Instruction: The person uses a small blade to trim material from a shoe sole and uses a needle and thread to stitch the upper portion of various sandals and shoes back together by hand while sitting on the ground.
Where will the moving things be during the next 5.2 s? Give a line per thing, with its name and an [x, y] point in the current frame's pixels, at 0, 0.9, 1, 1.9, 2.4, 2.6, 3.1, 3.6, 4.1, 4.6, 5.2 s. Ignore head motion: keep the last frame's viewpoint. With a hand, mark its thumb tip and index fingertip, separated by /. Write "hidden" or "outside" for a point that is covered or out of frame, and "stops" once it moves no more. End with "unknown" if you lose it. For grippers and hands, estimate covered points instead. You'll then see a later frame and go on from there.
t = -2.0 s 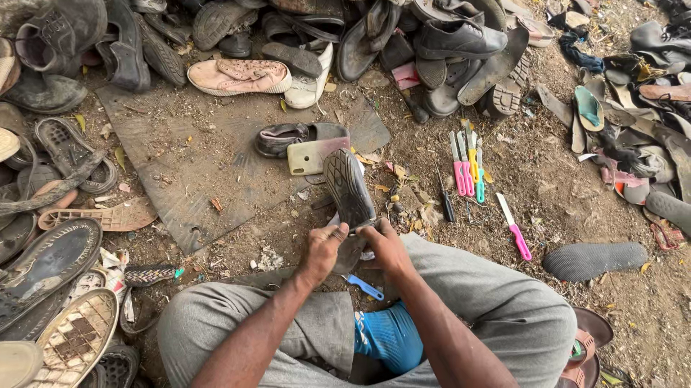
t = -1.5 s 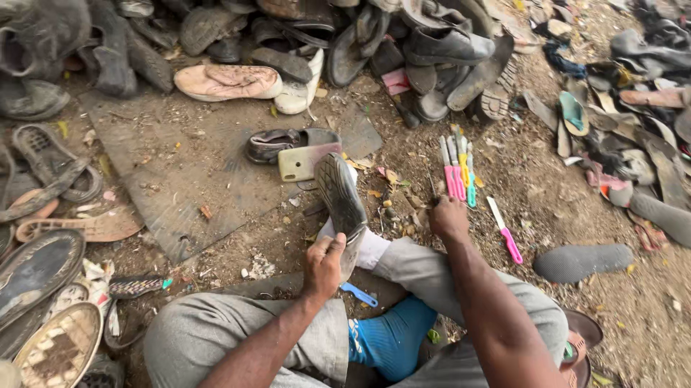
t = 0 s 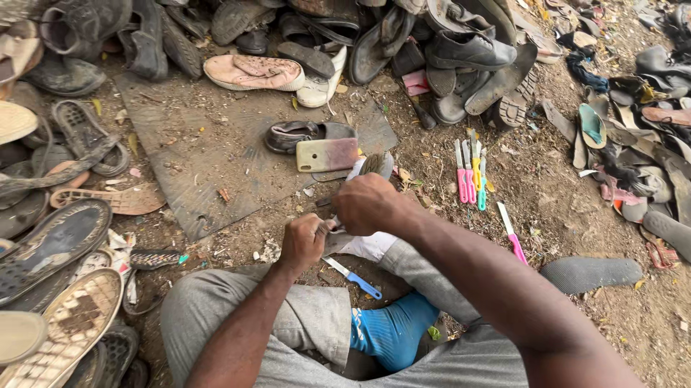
dark treaded shoe sole with brown lining: [369, 172] [344, 184] [338, 190] [334, 192] [342, 191] [344, 193] [328, 187] [330, 177] [324, 176] [297, 176] [335, 188]
black-handled pliers: [336, 223] [284, 211] [278, 209] [337, 280] stops
blue-handled knife: [353, 278] [353, 278] [353, 278] [334, 270] hidden hidden hidden [345, 271] stops
left hand: [336, 225]/[318, 236] [281, 208]/[273, 208] [280, 207]/[285, 205] [287, 202]/[286, 212] [293, 211]/[296, 215] [306, 209]/[304, 217] [320, 203]/[303, 213] [324, 196]/[311, 212] [322, 197]/[307, 214] [296, 176]/[285, 196] [311, 180]/[311, 204]
right hand: [351, 218]/[360, 221] [283, 205]/[295, 211] [294, 228]/[301, 231] [329, 287]/[331, 278] [306, 215]/[315, 240] [314, 229]/[316, 233] [313, 240]/[317, 255] [314, 205]/[326, 238] [312, 218]/[321, 233] [316, 246]/[325, 251] [536, 225]/[512, 220]

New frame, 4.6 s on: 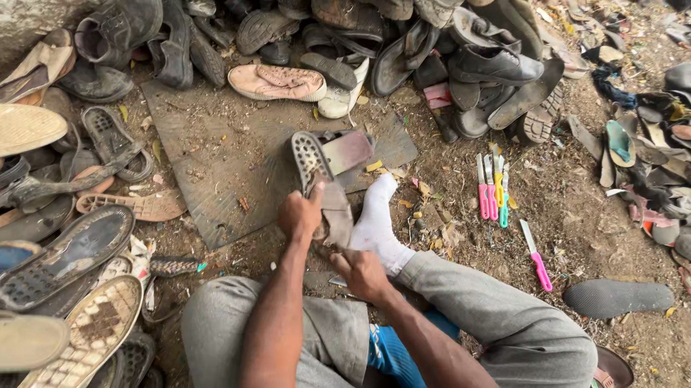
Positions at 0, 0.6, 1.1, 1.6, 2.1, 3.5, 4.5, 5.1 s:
dark treaded shoe sole with brown lining: [322, 189] [358, 203] [381, 271] [36, 154] outside outside stops
black-handled pliers: [366, 308] [366, 308] [366, 308] [366, 308] [366, 308] hidden [374, 279] [466, 222]
yellow and pink phone case: [345, 152] [345, 152] [345, 152] [345, 152] [345, 152] [248, 165] hidden [646, 263]
black strap shoe: [322, 153] [322, 153] [322, 153] [322, 153] [322, 153] [322, 153] [296, 126] [340, 225]
left hand: [320, 188]/[308, 207] [337, 195]/[335, 218] [360, 228]/[364, 235] outside outside [240, 177]/[230, 145] [258, 156]/[246, 124] [312, 245]/[297, 232]
right hand: [338, 261]/[347, 266] [576, 254]/[548, 246] [402, 289]/[392, 279] [413, 262]/[402, 251] [390, 270]/[384, 260] [378, 307]/[368, 288] [384, 301]/[375, 293] [455, 225]/[456, 214]

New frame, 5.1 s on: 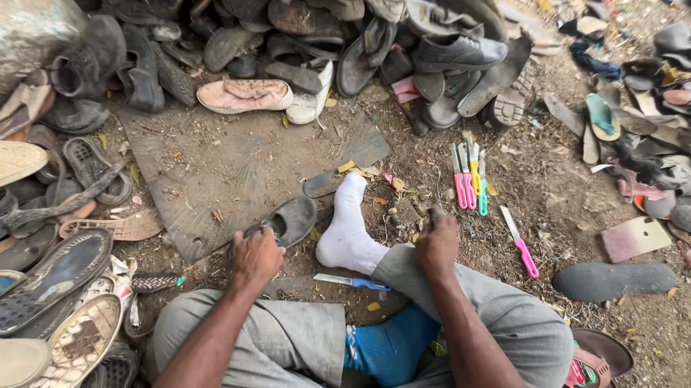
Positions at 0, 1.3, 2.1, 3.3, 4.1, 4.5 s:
black-handled pliers: [435, 213] [460, 211] stops
blue-handled knife: [353, 281] [322, 259] [312, 248] [328, 296] [327, 308] [334, 301]
black strap shoe: [279, 228] [289, 232] [304, 224] [325, 246] stops
left hand: [284, 247]/[269, 236] [285, 245]/[283, 245] [300, 241]/[291, 239] [322, 230]/[324, 233] [325, 242]/[325, 238] [327, 264]/[317, 259]
right hand: [421, 218]/[422, 207] [328, 278]/[324, 262] [315, 258]/[309, 261] [328, 303]/[328, 294] [328, 323]/[327, 315] [336, 315]/[337, 302]

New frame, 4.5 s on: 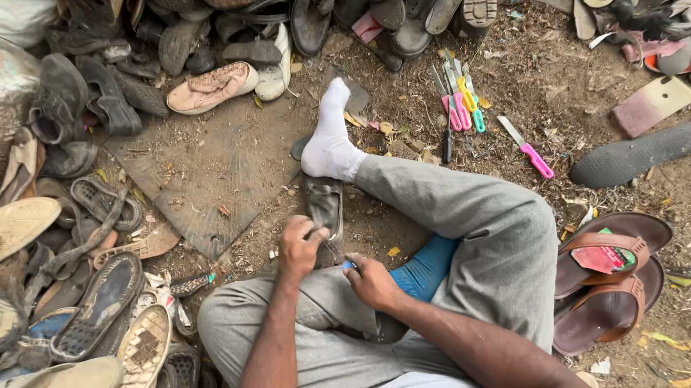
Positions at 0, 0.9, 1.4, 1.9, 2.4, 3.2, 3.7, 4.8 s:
blue-handled knife: [344, 262] [355, 266] [365, 221] [365, 222] [387, 207] [643, 152] [416, 202] [348, 207]
black strap shoe: [324, 213] [334, 211] [332, 214] [331, 203] [333, 205] [347, 207] [354, 201] [287, 223]
left hand: [323, 229]/[313, 227] [313, 216]/[322, 204] [301, 224]/[297, 204] [354, 235]/[324, 202] [343, 236]/[340, 238] [330, 227]/[350, 206] [361, 230]/[359, 231] [325, 191]/[316, 201]
right hand: [347, 272]/[346, 261] [347, 269]/[352, 259] [377, 235]/[373, 231] [374, 224]/[364, 223] [386, 226]/[395, 231] [657, 112]/[644, 121] [412, 221]/[410, 212] [355, 213]/[351, 207]

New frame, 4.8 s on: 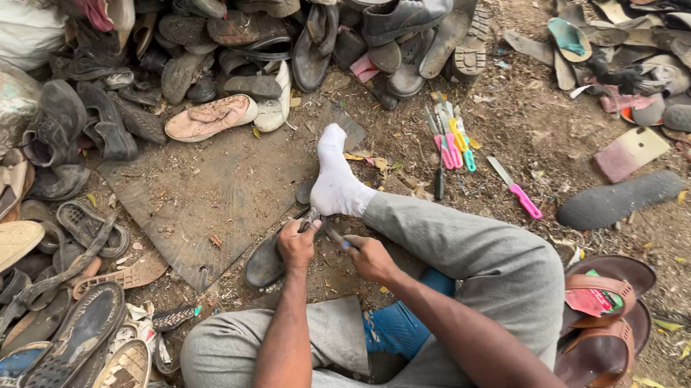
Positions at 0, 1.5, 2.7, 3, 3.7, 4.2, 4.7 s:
blue-handled knife: [341, 240] [335, 246] [341, 279] [340, 288] [317, 245] [321, 274] [323, 306]
black strap shoe: [276, 252] [304, 213] [322, 239] [332, 246] [288, 250] [290, 252] [235, 272]
left hand: [318, 222]/[308, 231] [319, 248]/[305, 243] [311, 241]/[321, 248] [308, 247]/[312, 246] [285, 252]/[283, 257] [282, 263]/[275, 266] [247, 297]/[244, 302]
right hand: [347, 247]/[344, 240] [340, 256]/[335, 244] [340, 286]/[345, 287] [337, 299]/[338, 291] [330, 258]/[322, 247] [320, 281]/[320, 276] [342, 307]/[338, 307]

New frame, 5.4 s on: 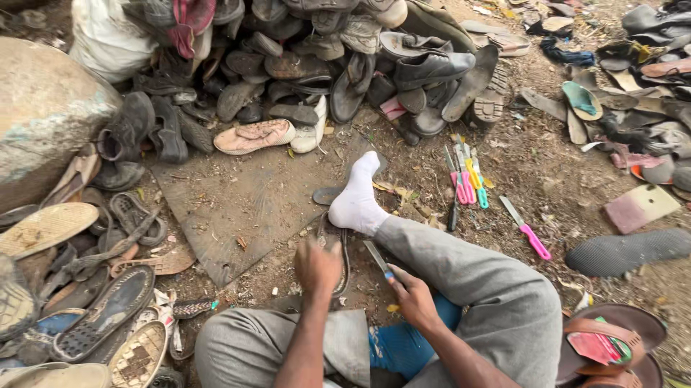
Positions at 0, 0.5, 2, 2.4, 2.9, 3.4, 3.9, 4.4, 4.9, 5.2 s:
blue-handled knife: [382, 266] [364, 272] [381, 254] [377, 284] [465, 301] [237, 228] [360, 223] [641, 113] [490, 81] [421, 169]
thin dark shoe sole: [336, 253] [221, 274] hidden hidden hidden hidden hidden hidden hidden hidden
pink sneaker: [254, 137] [254, 137] [303, 281] [264, 257] [209, 236] [278, 240] [326, 275] hidden hidden hidden
white-edged grid shoe sole: hidden hidden hidden [323, 300] [391, 300] hidden hidden hidden hidden hidden
dark shoe with chunky tread: [489, 101] [489, 101] [489, 101] [489, 101] [489, 101] [489, 101] [489, 101] [489, 101] [461, 99] [375, 150]
left hand: [338, 240]/[312, 236] [186, 317]/[186, 318] [343, 283]/[337, 281] [241, 248]/[253, 249] [164, 241]/[169, 245] [225, 227]/[241, 219] [316, 223]/[333, 230] [347, 244]/[324, 227] [350, 252]/[329, 247] [338, 229]/[324, 228]
right hand: [390, 279]/[387, 265] [374, 287]/[370, 273] [356, 268]/[362, 275] [352, 303]/[363, 306] [431, 315]/[447, 325] [232, 248]/[231, 247] [344, 238]/[348, 237] [545, 135]/[551, 144] [462, 101]/[471, 106] [400, 166]/[401, 170]

